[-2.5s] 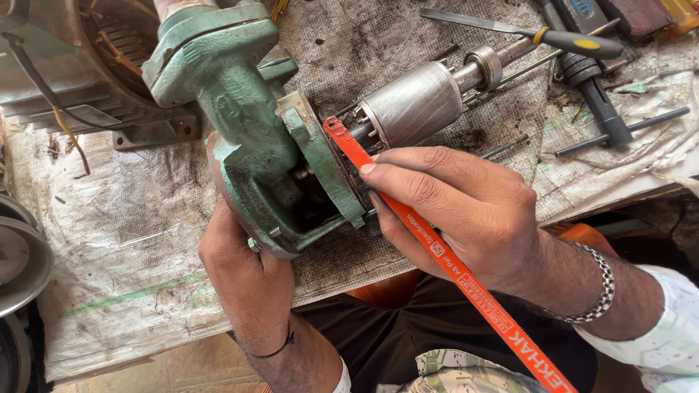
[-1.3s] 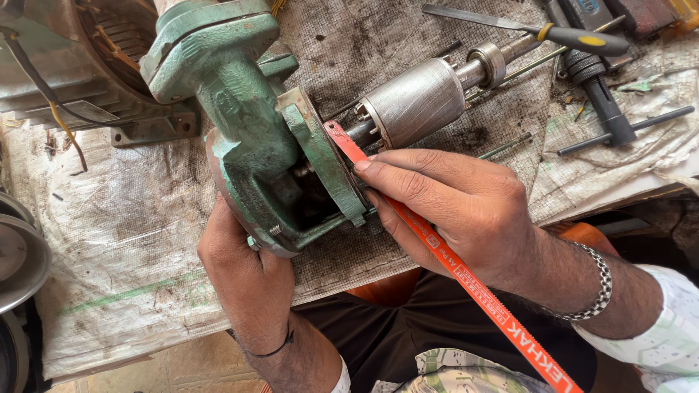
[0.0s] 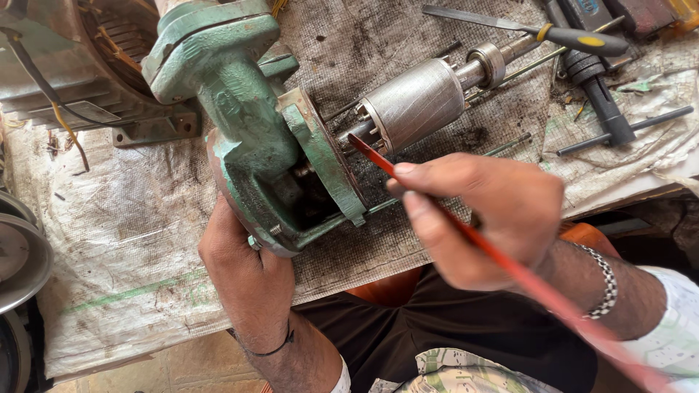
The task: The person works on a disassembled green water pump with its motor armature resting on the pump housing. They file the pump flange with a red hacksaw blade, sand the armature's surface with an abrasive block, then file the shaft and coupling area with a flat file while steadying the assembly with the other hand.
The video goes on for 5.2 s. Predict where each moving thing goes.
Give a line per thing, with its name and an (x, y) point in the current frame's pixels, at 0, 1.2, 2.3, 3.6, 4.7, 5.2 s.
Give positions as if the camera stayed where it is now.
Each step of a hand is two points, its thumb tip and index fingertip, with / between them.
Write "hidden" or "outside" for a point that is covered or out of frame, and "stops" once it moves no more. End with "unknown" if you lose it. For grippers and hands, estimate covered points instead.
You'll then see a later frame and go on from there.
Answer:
red hacksaw blade: (497, 257) hidden outside stops
dark abrasive block: hidden outside outside (428, 95) (467, 101) (479, 92)
green water pump with armature: (286, 151) (291, 147) (301, 143) (306, 143) stops
left hand: (271, 201)/(262, 182) (287, 201)/(274, 191) (278, 210)/(267, 170) (280, 203)/(270, 174) (277, 202)/(274, 172) (276, 200)/(266, 164)
right hand: (415, 183)/(402, 162) outside outside (420, 83)/(423, 25) (424, 137)/(426, 101) (443, 123)/(440, 84)

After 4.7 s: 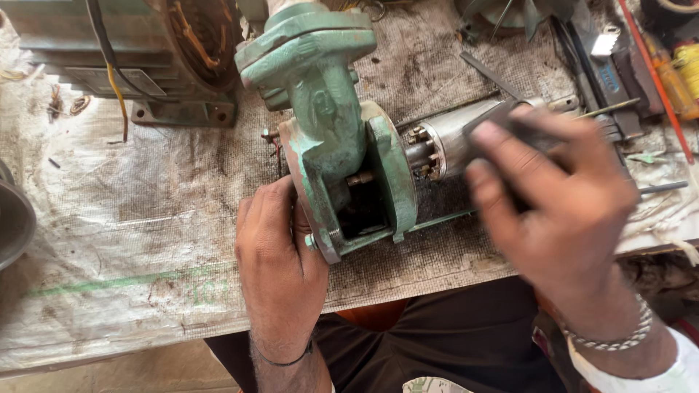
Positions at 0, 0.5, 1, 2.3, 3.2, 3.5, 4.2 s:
dark abrasive block: (511, 147) (516, 142) (527, 147) (466, 175) (471, 172) (470, 167) (468, 165)
left hand: (301, 210)/(304, 180) (300, 208)/(300, 170) (297, 224)/(306, 177) (302, 202)/(299, 169) (306, 218)/(310, 175) (300, 205)/(302, 171) (298, 204)/(302, 177)
right hand: (461, 172)/(471, 141) (475, 163)/(482, 128) (488, 167)/(492, 125) (485, 176)/(473, 147) (462, 189)/(454, 160) (482, 181)/(469, 145) (470, 190)/(462, 152)

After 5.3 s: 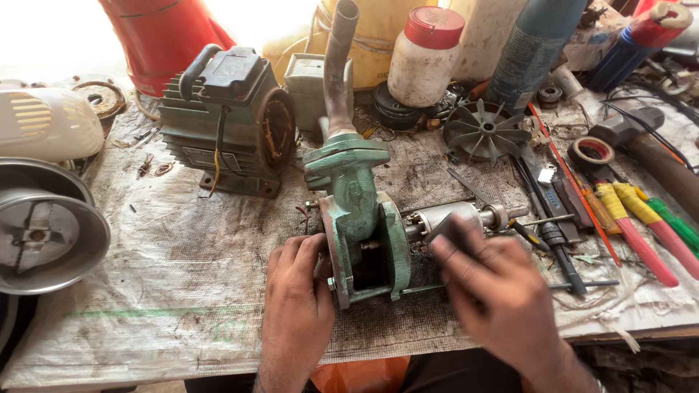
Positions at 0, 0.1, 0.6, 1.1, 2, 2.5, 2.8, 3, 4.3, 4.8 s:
dark abrasive block: (453, 238) (475, 230) (474, 230) (475, 232) (447, 251) (444, 251) (454, 244) (446, 251) (450, 248) (463, 241)

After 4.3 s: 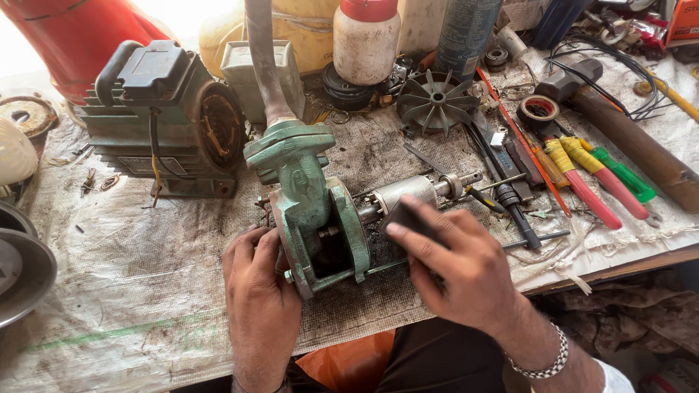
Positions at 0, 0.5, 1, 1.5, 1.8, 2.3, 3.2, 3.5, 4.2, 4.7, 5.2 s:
dark abrasive block: (411, 224) (422, 215) (426, 211) (419, 219) (429, 213) (417, 231) (432, 208) (429, 210) (410, 236) (411, 228) (425, 211)
left hand: (279, 269)/(285, 228) (287, 268)/(289, 229) (282, 257)/(284, 232) (279, 263)/(286, 230) (282, 255)/(283, 232) (280, 262)/(282, 231) (282, 255)/(286, 234) (286, 251)/(288, 232) (285, 257)/(285, 232) (283, 259)/(288, 230) (282, 262)/(281, 231)
right hand: (417, 252)/(397, 222) (410, 246)/(407, 213) (413, 243)/(409, 208) (406, 245)/(404, 210) (413, 242)/(410, 209) (408, 255)/(396, 229) (412, 241)/(402, 214) (411, 244)/(402, 217) (403, 261)/(388, 235) (402, 256)/(387, 228) (409, 242)/(401, 212)

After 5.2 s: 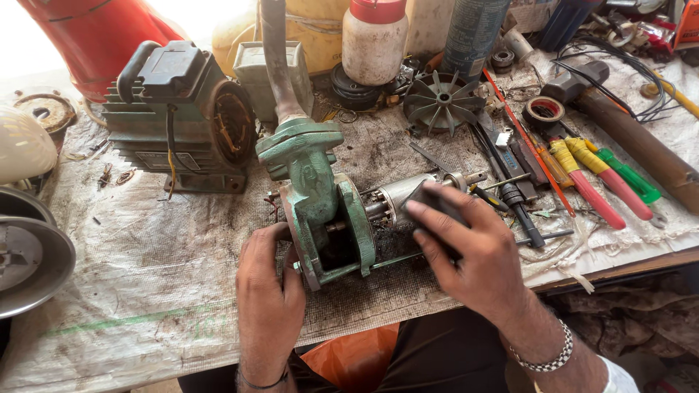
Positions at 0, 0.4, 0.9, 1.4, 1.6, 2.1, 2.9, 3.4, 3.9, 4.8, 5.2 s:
dark abrasive block: (430, 210) (411, 233) (420, 219) (432, 211) (433, 206) (420, 222) (420, 216) (417, 224) (418, 220) (417, 223) (433, 203)
left hand: (289, 258)/(288, 227) (283, 260)/(292, 222) (285, 252)/(291, 224) (289, 249)/(289, 225) (290, 261)/(292, 223) (294, 257)/(295, 223) (296, 255)/(301, 233) (298, 251)/(298, 229) (295, 243)/(296, 228) stops
right hand: (414, 240)/(406, 210) (404, 256)/(391, 230) (409, 249)/(397, 222) (415, 237)/(406, 211) (420, 234)/(411, 206) (416, 239)/(403, 213) (417, 236)/(405, 209) (415, 242)/(402, 216) (412, 246)/(400, 217) (413, 246)/(400, 216) (418, 232)/(410, 204)

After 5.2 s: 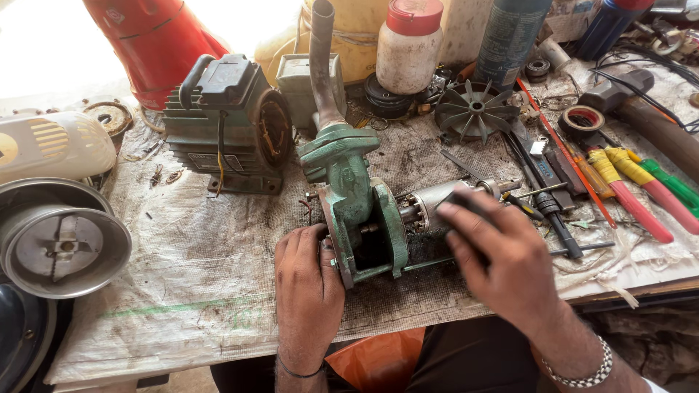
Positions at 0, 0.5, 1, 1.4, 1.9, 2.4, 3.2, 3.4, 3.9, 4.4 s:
dark abrasive block: (464, 211) (457, 220) (452, 225) (465, 210) (449, 224) (443, 234) (452, 225) (468, 213) (459, 215) (444, 232)
right hand: (448, 240)/(440, 211) (447, 243)/(438, 216) (445, 247)/(435, 218) (449, 241)/(439, 212) (444, 249)/(432, 220) (439, 256)/(427, 228) (444, 249)/(433, 222) (451, 241)/(442, 214) (448, 244)/(439, 215) (440, 255)/(428, 225)

